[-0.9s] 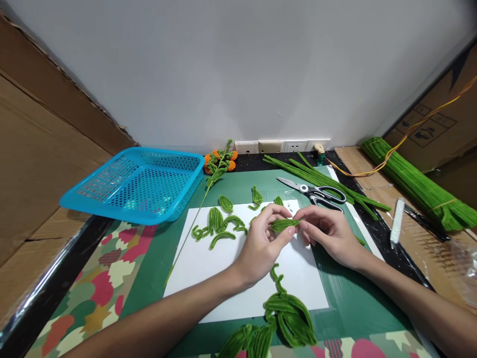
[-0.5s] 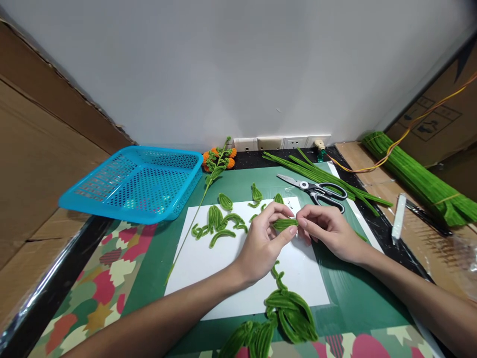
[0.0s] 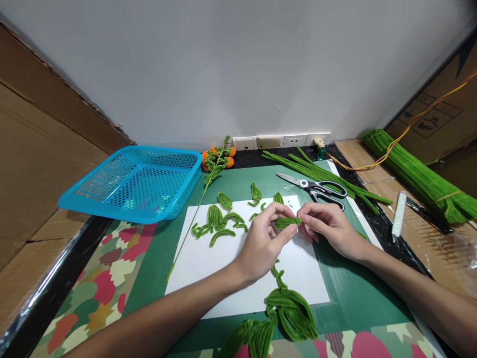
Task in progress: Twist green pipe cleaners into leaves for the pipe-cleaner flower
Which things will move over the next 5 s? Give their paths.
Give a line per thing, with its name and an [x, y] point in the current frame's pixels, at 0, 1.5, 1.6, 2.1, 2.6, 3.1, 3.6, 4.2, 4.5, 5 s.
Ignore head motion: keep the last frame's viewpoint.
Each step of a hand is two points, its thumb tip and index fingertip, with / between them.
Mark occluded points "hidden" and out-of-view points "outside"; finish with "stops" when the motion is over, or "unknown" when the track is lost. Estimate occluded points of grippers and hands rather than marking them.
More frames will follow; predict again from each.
green pipe-cleaner leaf: [286, 222] [285, 225] [285, 224] [291, 229] [298, 238] [299, 237] [301, 236] [294, 232] [291, 230] [296, 219]
left hand: [300, 224]/[295, 219] [296, 219]/[293, 232] [299, 222]/[296, 234] [306, 233]/[303, 242] [319, 247]/[309, 255] [301, 252]/[303, 254] [319, 239]/[311, 250] [305, 248]/[315, 255] [307, 232]/[307, 241] [297, 218]/[299, 226]
right hand: [301, 217]/[299, 229] [304, 229]/[293, 228] [305, 227]/[294, 225] [307, 231]/[302, 238] [316, 245]/[313, 256] [303, 232]/[319, 252] [317, 242]/[312, 249] [312, 235]/[316, 258] [309, 231]/[309, 241] [310, 210]/[310, 225]

